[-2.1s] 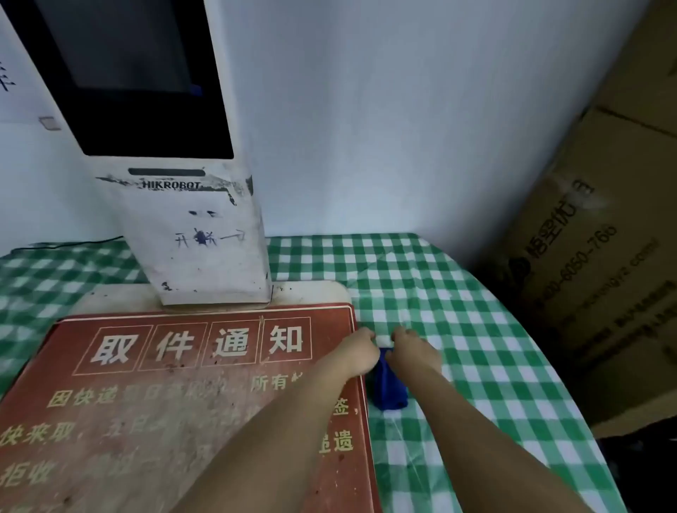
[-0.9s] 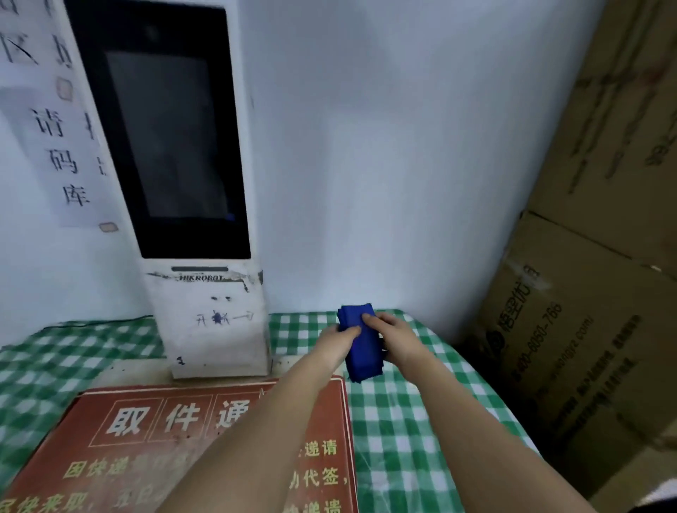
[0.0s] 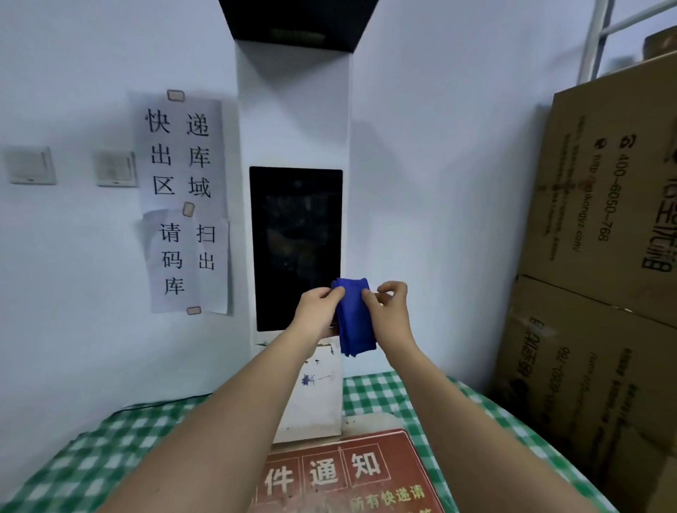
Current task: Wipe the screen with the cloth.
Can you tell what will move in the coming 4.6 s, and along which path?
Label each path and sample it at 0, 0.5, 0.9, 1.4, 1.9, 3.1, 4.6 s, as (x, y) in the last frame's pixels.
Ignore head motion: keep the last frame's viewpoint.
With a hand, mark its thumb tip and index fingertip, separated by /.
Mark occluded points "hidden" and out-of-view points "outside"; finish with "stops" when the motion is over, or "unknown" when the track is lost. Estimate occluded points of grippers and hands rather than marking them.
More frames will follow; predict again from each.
blue cloth: (353, 316) (315, 259) (289, 227) (274, 170) (257, 161) (243, 188) (261, 188)
left hand: (343, 290)/(350, 298) (313, 249)/(320, 256) (279, 225)/(288, 227) (254, 213)/(254, 206) (251, 208)/(245, 196) (249, 227)/(258, 212) (256, 230)/(261, 218)
right hand: (368, 289)/(377, 289) (302, 260)/(323, 251) (284, 234)/(298, 221) (280, 174)/(285, 166) (274, 189)/(270, 176) (267, 207)/(260, 199) (279, 210)/(274, 199)

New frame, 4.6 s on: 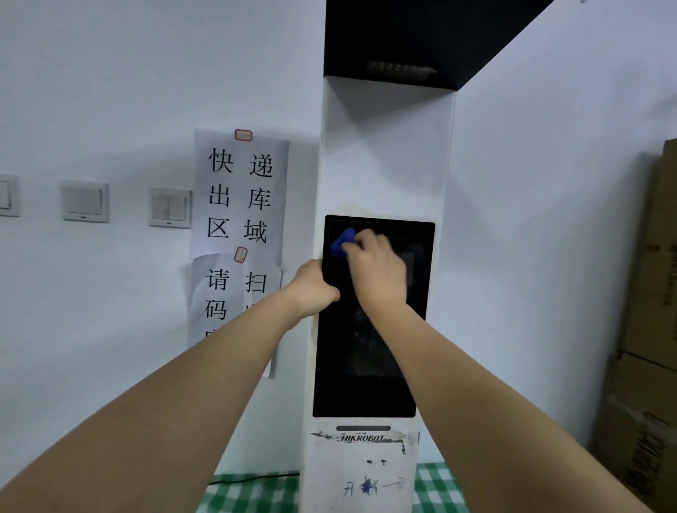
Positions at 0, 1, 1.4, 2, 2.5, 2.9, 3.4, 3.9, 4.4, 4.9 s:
blue cloth: (343, 243) (346, 249) (353, 245) (404, 236) (398, 234) (396, 234) (383, 231) (404, 234) (423, 228) (418, 242)
left hand: (333, 296)/(341, 281) (340, 297)/(336, 267) (344, 300)/(330, 266) (345, 299)/(326, 259) (327, 291)/(315, 248) (335, 293)/(316, 250) (338, 297)/(316, 248) (349, 299)/(315, 247) stops
right hand: (358, 269)/(353, 255) (364, 264)/(357, 250) (367, 265)/(361, 254) (417, 243)/(414, 231) (408, 242)/(405, 232) (402, 242)/(400, 233) (393, 240)/(390, 227) (419, 246)/(411, 233) (438, 237)/(432, 226) (431, 252)/(424, 239)

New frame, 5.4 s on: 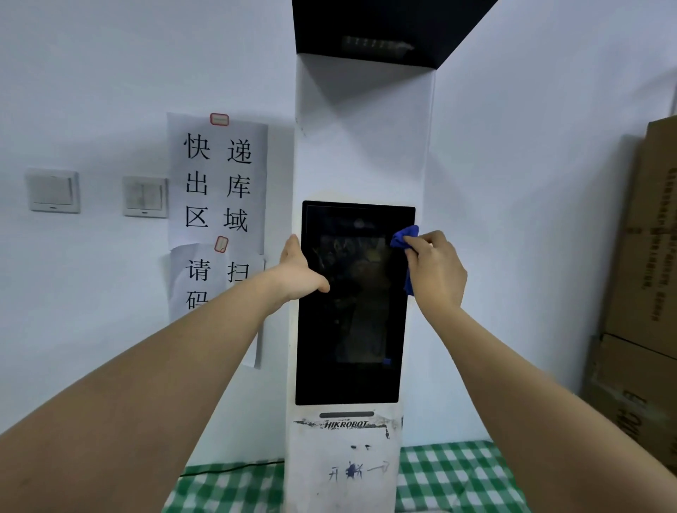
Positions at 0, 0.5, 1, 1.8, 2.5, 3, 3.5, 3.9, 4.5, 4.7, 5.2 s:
blue cloth: (402, 240) (406, 241) (407, 225) (384, 234) (357, 242) (339, 246) (333, 243) (319, 244) (346, 223) (313, 240) (302, 242)
left hand: (325, 287)/(292, 235) (326, 282)/(292, 235) (334, 281)/(298, 255) (329, 280)/(296, 253) (326, 277)/(298, 256) (325, 281)/(298, 262) (319, 284)/(292, 264) (318, 288)/(291, 267) (317, 284)/(288, 260) (312, 287)/(282, 260) (310, 291)/(278, 262)
right hand: (415, 248)/(411, 234) (422, 245)/(415, 238) (420, 235)/(413, 223) (399, 250)/(392, 239) (372, 270)/(366, 255) (359, 276)/(352, 259) (349, 262)/(344, 248) (341, 274)/(333, 257) (356, 236)/(355, 225) (326, 264)/(324, 249) (315, 253)/(309, 239)

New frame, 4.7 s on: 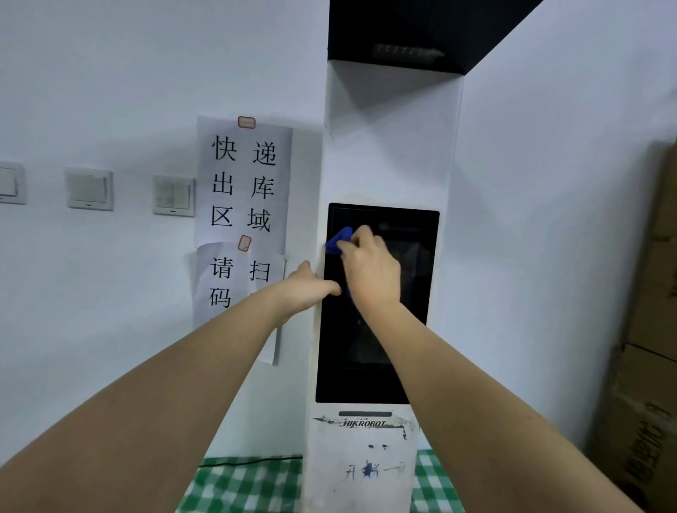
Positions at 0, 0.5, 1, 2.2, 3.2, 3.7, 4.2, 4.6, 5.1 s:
blue cloth: (338, 241) (327, 243) (324, 245) (333, 267) (372, 248) (363, 261) (361, 274) (371, 272) (385, 271)
left hand: (338, 287)/(307, 261) (337, 292)/(304, 262) (333, 300)/(313, 273) (329, 306)/(312, 274) (338, 306)/(324, 279) (342, 312)/(325, 282) (348, 317)/(330, 286) (352, 320)/(333, 288) (357, 316)/(324, 275)
right hand: (350, 265)/(349, 251) (340, 255)/(335, 241) (342, 267)/(336, 255) (353, 295)/(345, 272) (380, 262)/(380, 247) (370, 284)/(367, 265) (379, 304)/(369, 282) (386, 300)/(379, 279) (399, 287)/(391, 271)

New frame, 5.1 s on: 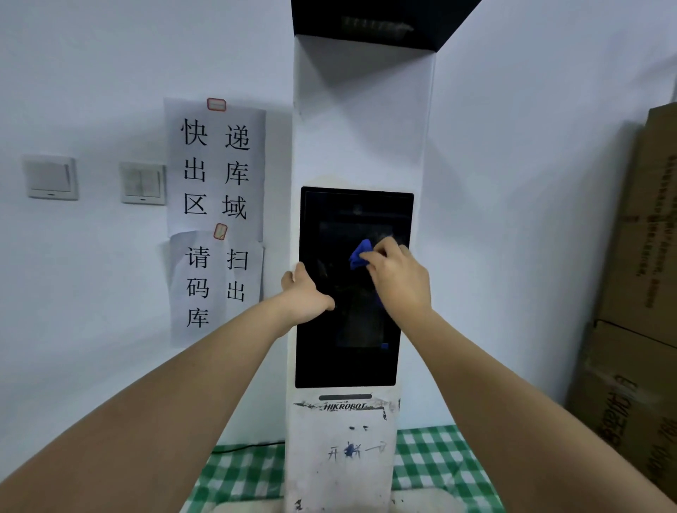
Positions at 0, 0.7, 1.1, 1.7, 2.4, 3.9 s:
blue cloth: (360, 255) (383, 252) (397, 245) (400, 264) (404, 244) (398, 283)
left hand: (332, 300)/(299, 261) (331, 303)/(300, 263) (332, 304)/(302, 263) (332, 308)/(302, 267) (331, 307)/(301, 268) (327, 317)/(299, 277)
right hand: (374, 271)/(366, 255) (389, 263)/(387, 248) (408, 252)/(405, 239) (411, 268)/(409, 256) (414, 251)/(411, 238) (407, 288)/(406, 275)

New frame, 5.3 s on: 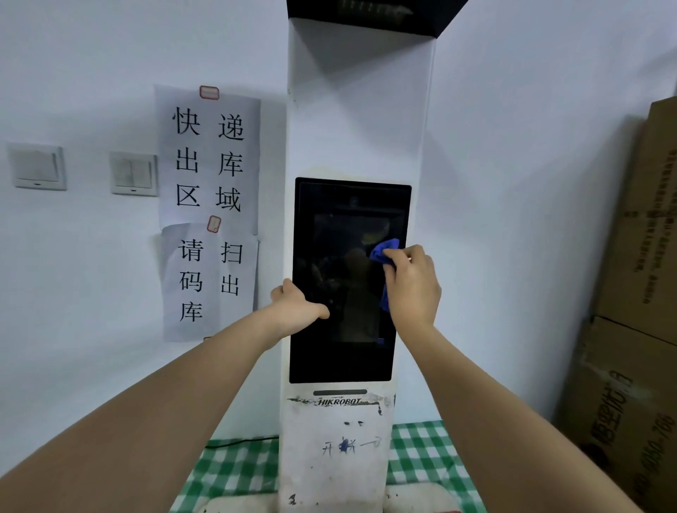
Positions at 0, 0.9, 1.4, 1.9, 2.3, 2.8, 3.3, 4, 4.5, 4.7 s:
blue cloth: (383, 254) (368, 243) (353, 244) (334, 252) (317, 273) (310, 272) (305, 276) (314, 232) (305, 228) (284, 277)
left hand: (327, 307)/(289, 279) (327, 305)/(291, 280) (323, 305)/(294, 283) (324, 305)/(297, 283) (321, 305)/(298, 285) (324, 308)/(303, 288) (318, 311)/(301, 289) (305, 314)/(293, 296) (295, 313)/(272, 292) (291, 318)/(272, 298)
right hand: (393, 265)/(390, 251) (376, 252)/(375, 240) (366, 265)/(361, 244) (349, 277)/(343, 251) (340, 298)/(325, 270) (331, 301)/(318, 273) (330, 304)/(313, 276) (327, 257)/(320, 233) (320, 256)/(311, 231) (316, 300)/(296, 280)

